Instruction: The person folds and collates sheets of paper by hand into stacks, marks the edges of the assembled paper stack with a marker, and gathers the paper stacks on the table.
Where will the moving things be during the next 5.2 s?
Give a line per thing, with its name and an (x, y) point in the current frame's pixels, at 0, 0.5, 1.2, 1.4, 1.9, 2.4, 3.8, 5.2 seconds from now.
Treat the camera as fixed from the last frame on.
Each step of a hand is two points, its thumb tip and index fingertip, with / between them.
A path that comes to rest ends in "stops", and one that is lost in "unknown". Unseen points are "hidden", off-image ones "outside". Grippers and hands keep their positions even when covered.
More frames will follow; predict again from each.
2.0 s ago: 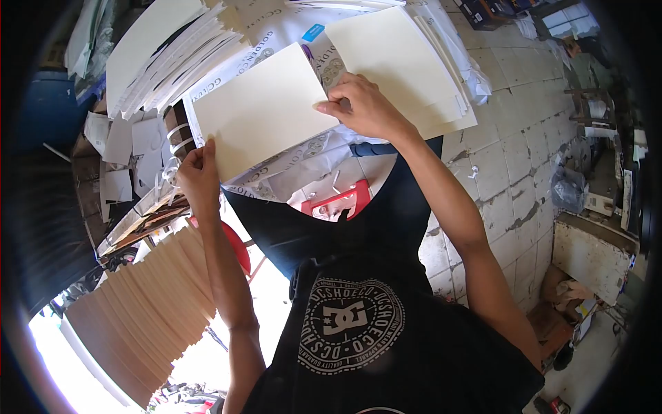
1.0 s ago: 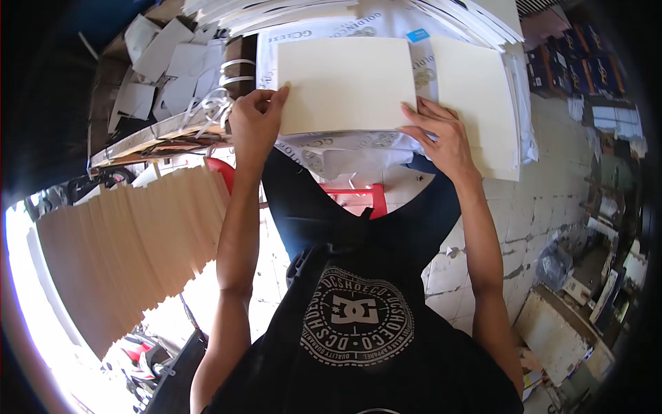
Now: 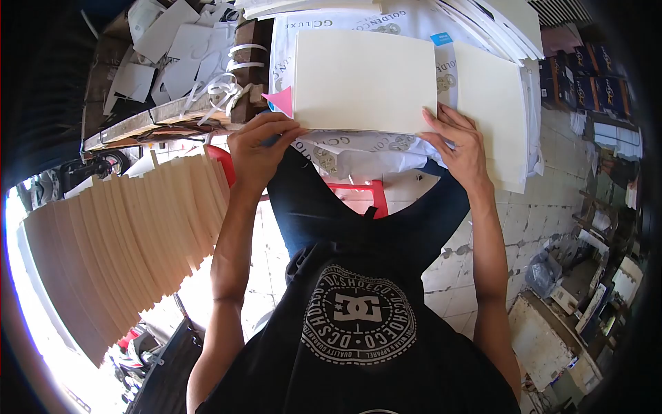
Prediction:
cream endpaper sheet: (365, 80) (374, 81) (385, 82) (386, 79) (387, 67) hidden hidden hidden
cream book block: (363, 83) (368, 83) (378, 86) (380, 81) (382, 72) (364, 79) (352, 78) (352, 78)
cream endpaper sheet: (491, 109) (491, 109) (491, 109) (491, 109) (491, 109) (486, 113) (494, 199) (509, 107)
white tape backing strip: hidden hidden hidden hidden hidden hidden (335, 91) (193, 78)
left hand: (299, 130)/(294, 122) (301, 130)/(293, 123) (307, 136)/(311, 138) (267, 149)/(280, 135) (289, 185)/(293, 160) (308, 82)/(284, 77) (252, 87)/(239, 78) (201, 69)/(191, 58)
right hand: (424, 137)/(425, 110) (319, 147)/(318, 112) (340, 150)/(355, 98) (320, 149)/(322, 93) (355, 106)/(357, 70) (527, 143)/(550, 146) (565, 259)/(560, 252) (531, 162)/(538, 153)

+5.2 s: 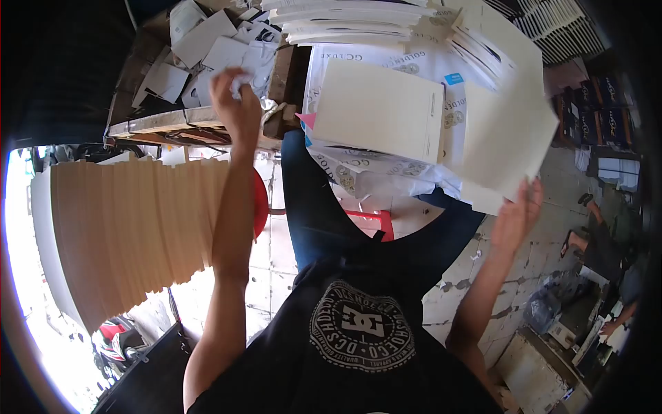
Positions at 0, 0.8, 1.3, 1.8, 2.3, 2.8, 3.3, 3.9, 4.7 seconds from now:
cream book block: (379, 109) hidden hidden hidden hidden (386, 115) (364, 43) outside hidden
cream endpaper sheet: (509, 140) (387, 107) (385, 108) (388, 108) (387, 109) (387, 112) (366, 25) outside hidden
cream endpaper sheet: (486, 171) (486, 171) (486, 171) (486, 171) (486, 171) (486, 171) (486, 171) (486, 171) (442, 248)
left hand: (248, 81)/(241, 69) (305, 137)/(312, 143) (321, 139)/(320, 152) (319, 139)/(320, 151) (320, 138)/(320, 154) (321, 139)/(320, 154) (279, 145)/(295, 152) (281, 154)/(290, 161) (470, 245)/(487, 222)
right hand: (526, 187)/(533, 180) (439, 139)/(443, 134) (437, 138)/(440, 135) (436, 138)/(444, 147) (435, 142)/(446, 141) (387, 180)/(417, 143) (431, 60)/(416, 32) (466, 73)/(497, 55) (502, 255)/(503, 240)

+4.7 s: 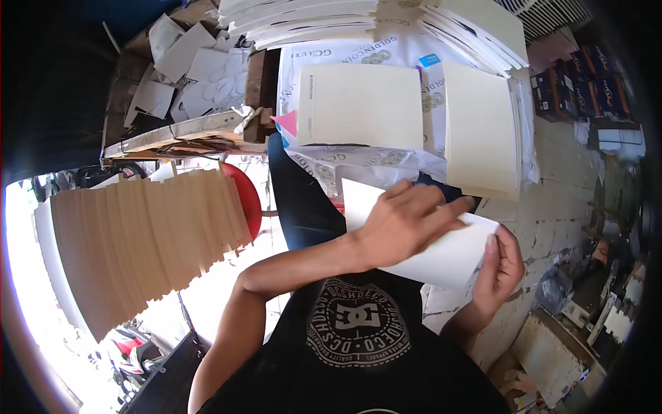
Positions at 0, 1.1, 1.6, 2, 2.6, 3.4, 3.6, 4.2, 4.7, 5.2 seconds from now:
cream endpaper sheet: (424, 238) (478, 107) (358, 94) (360, 99) stops
left hand: (452, 233)/(467, 207) (234, 91)/(296, 80) (308, 100)/(296, 121) (316, 103)/(300, 125) (316, 104)/(301, 125) (310, 112)/(297, 120) (311, 113)/(298, 121) (312, 119)/(298, 123) (307, 147)/(301, 138) (304, 144)/(299, 136)
right hand: (490, 241)/(490, 224) (540, 227)/(550, 213) (419, 126)/(430, 132) (419, 129)/(421, 128) stops

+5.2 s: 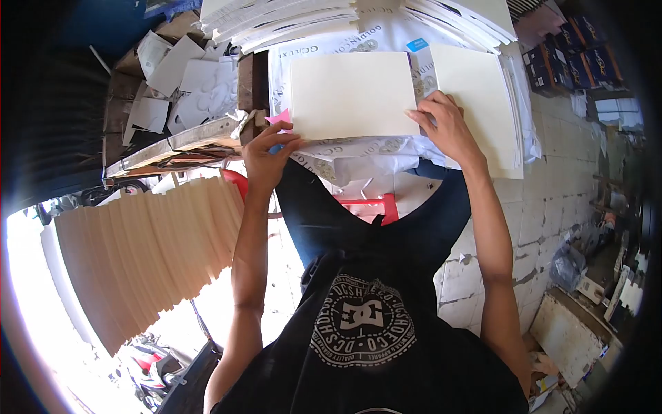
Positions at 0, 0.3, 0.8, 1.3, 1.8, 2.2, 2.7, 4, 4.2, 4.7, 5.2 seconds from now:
cream book block: (351, 96) (351, 96) (353, 97) (346, 63) (348, 104) (394, 110) (394, 110) (348, 103) (341, 103) (361, 104) (361, 107)
cream endpaper sheet: (478, 103) (478, 103) (478, 103) (478, 103) (471, 108) (539, 122) hidden (504, 89) (446, 71) (362, 98) (363, 102)
left hand: (300, 141)/(294, 134) (299, 135)/(292, 145) (301, 136)/(293, 152) (296, 123)/(299, 109) (287, 111)/(273, 102) (394, 148)/(366, 89) (480, 216)/(482, 191) (271, 118)/(271, 124) (297, 145)/(295, 144) (305, 159)/(299, 150) (302, 157)/(299, 149)
right hand: (413, 115)/(420, 111) (331, 153)/(340, 110) (372, 154)/(403, 104) (441, 55)/(439, 37) (515, 141)/(519, 141) (576, 175)/(575, 176) (483, 220)/(488, 202) (573, 167)/(576, 153) (500, 132)/(499, 123) (422, 118)/(421, 117) (418, 121)/(418, 120)

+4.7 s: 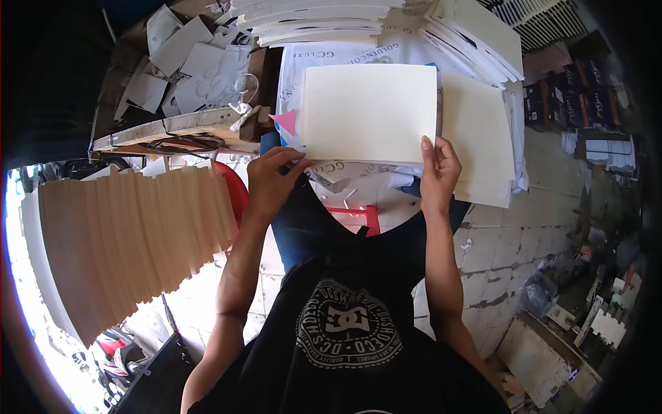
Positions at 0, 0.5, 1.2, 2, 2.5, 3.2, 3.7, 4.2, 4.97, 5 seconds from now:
cream book block: (367, 117) (366, 120) (365, 118) (359, 120) (361, 119) (365, 114) (326, 208) (329, 239) (382, 231) (381, 228)
cream endpaper sheet: (369, 112) (369, 116) (369, 114) (369, 118) (370, 118) (357, 115) (352, 218) hidden hidden hidden
left hand: (307, 163)/(303, 154) (305, 161)/(303, 153) (312, 152)/(307, 166) (311, 152)/(307, 166) (311, 152)/(308, 166) (313, 156)/(307, 171) (334, 252)/(307, 173) (418, 231)/(438, 208) (366, 211)/(384, 177) (364, 220)/(382, 185)
right hand: (426, 141)/(425, 139) (422, 143)/(421, 142) (422, 146)/(425, 146) (419, 151)/(429, 161) (417, 156)/(429, 156) (392, 187)/(414, 154) (404, 250)/(409, 227) (369, 291)/(377, 271) (454, 285)/(459, 261) (449, 283)/(454, 260)

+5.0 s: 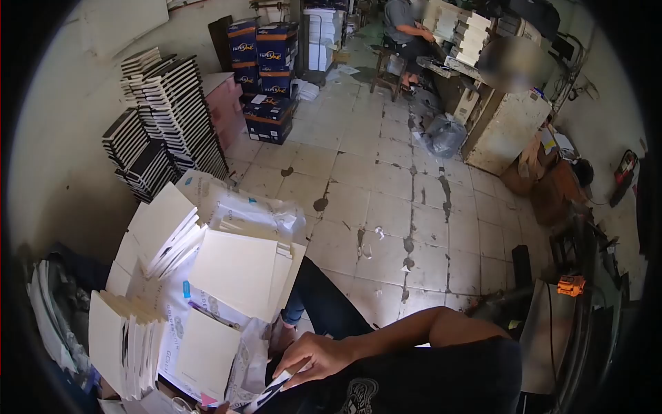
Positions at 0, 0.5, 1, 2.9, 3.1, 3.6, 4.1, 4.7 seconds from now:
cream book block: (272, 390) (295, 376) hidden hidden hidden (104, 347) (113, 344) (105, 342)
cream endpaper sheet: (236, 270) (236, 270) (236, 270) (236, 270) (236, 270) (238, 271) (240, 257) (305, 359)
left hand: (249, 409)/(226, 397) (286, 390)/(279, 386) unknown

